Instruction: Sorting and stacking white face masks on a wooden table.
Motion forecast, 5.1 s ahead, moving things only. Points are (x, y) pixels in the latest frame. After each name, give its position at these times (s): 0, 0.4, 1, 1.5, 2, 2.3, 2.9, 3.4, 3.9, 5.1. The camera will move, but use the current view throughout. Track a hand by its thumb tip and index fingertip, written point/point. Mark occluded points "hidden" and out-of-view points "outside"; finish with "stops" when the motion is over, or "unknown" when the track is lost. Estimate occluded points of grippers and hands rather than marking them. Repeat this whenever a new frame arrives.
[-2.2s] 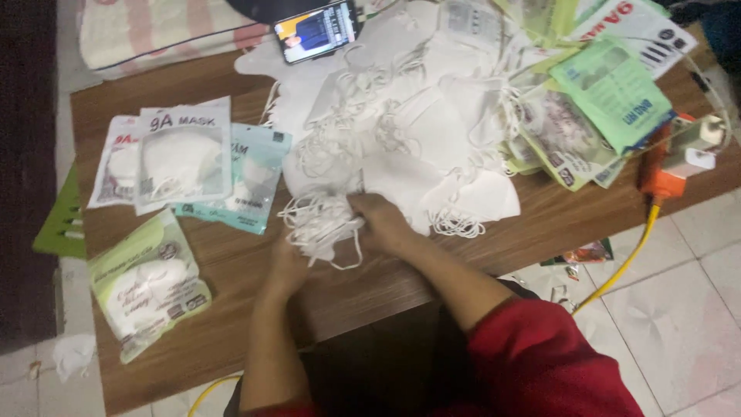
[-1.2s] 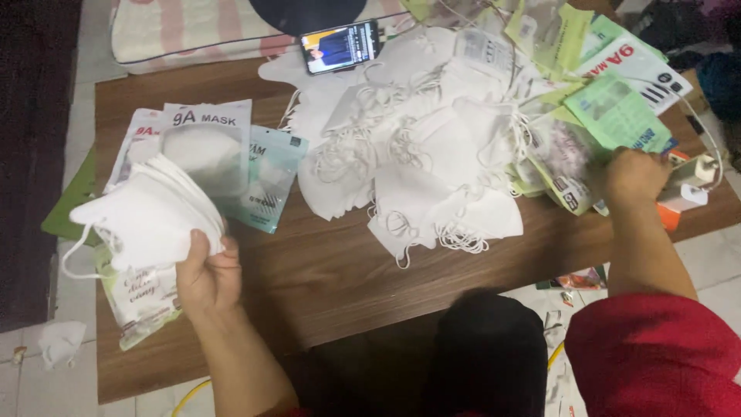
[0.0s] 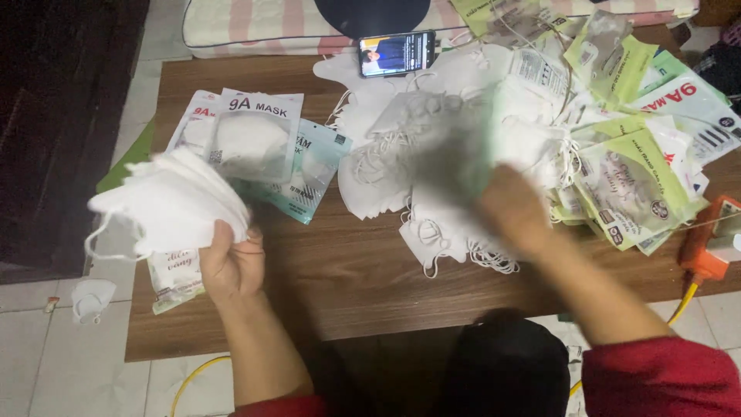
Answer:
stack of white face masks: (174, 206) (172, 213) (423, 199) (401, 236) (389, 244) (394, 245) (405, 235) hidden hidden hidden
green Bao An mask pouch: (480, 145) (359, 227) (349, 246) (342, 291) (322, 271) (326, 255) (351, 221) (361, 233) (409, 240) (275, 149)
left hand: (219, 226)/(208, 199) (222, 230)/(205, 204) (381, 235)/(361, 209) (387, 242)/(375, 241) (364, 241)/(357, 226) (366, 236)/(361, 218) (388, 234)/(386, 237) (412, 245)/(405, 238) (396, 243)/(369, 224) (276, 191)/(231, 182)
right hand: (498, 196)/(491, 197) (399, 214)/(393, 212) (419, 204)/(433, 188) (415, 229)/(406, 210) (387, 245)/(389, 228) (395, 243)/(390, 230) (387, 240)/(391, 229) (380, 247)/(377, 251) (392, 236)/(388, 235) (454, 203)/(463, 182)

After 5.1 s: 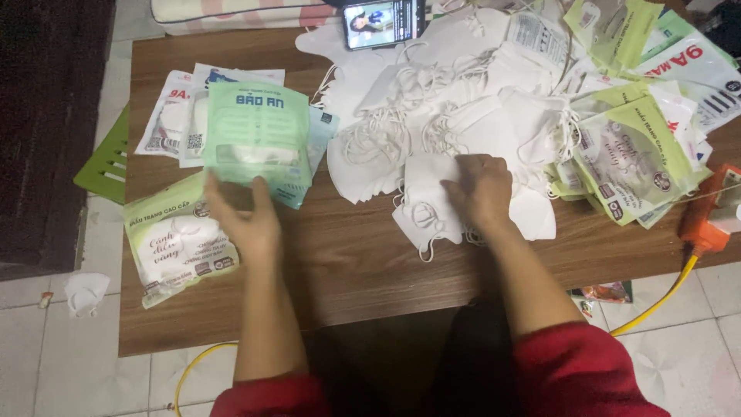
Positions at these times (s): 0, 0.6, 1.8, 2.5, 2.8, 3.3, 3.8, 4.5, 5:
white folded face mask: (438, 191) (437, 195) (375, 228) (364, 222) (361, 220) hidden hidden hidden hidden
white folded face mask: hidden hidden (432, 193) (427, 196) (426, 191) (389, 228) (387, 232) (365, 220) (357, 214)
white folded face mask: hidden hidden hidden hidden hidden hidden hidden (426, 201) (412, 215)
left hand: (262, 180)/(213, 172) (335, 199)/(337, 192) (354, 214)/(367, 213) (340, 206)/(352, 205) (339, 205)/(351, 204) (349, 209)/(360, 210) (356, 213)/(365, 210) (342, 206)/(353, 206) (334, 203)/(346, 202)
right hand: (451, 183)/(460, 161) (454, 179)/(457, 172) (438, 185)/(450, 166) (448, 177)/(442, 176) (454, 176)/(450, 173) (413, 204)/(411, 202) (402, 209)/(402, 205) (448, 182)/(447, 177) (428, 203)/(425, 197)

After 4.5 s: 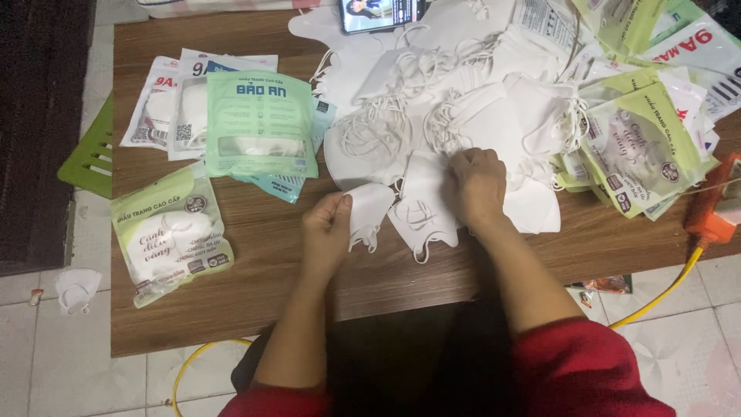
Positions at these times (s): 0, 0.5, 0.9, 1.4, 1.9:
white folded face mask: (430, 191) (416, 207) (385, 227) (384, 228) (362, 211)
left hand: (343, 198)/(354, 197) (334, 195)/(346, 193) (349, 201)/(361, 201) (353, 202)/(362, 201) (336, 195)/(341, 188)
right hand: (453, 171)/(451, 166) (433, 194)/(430, 187) (396, 203)/(394, 196) (399, 206)/(397, 199) (445, 177)/(452, 157)

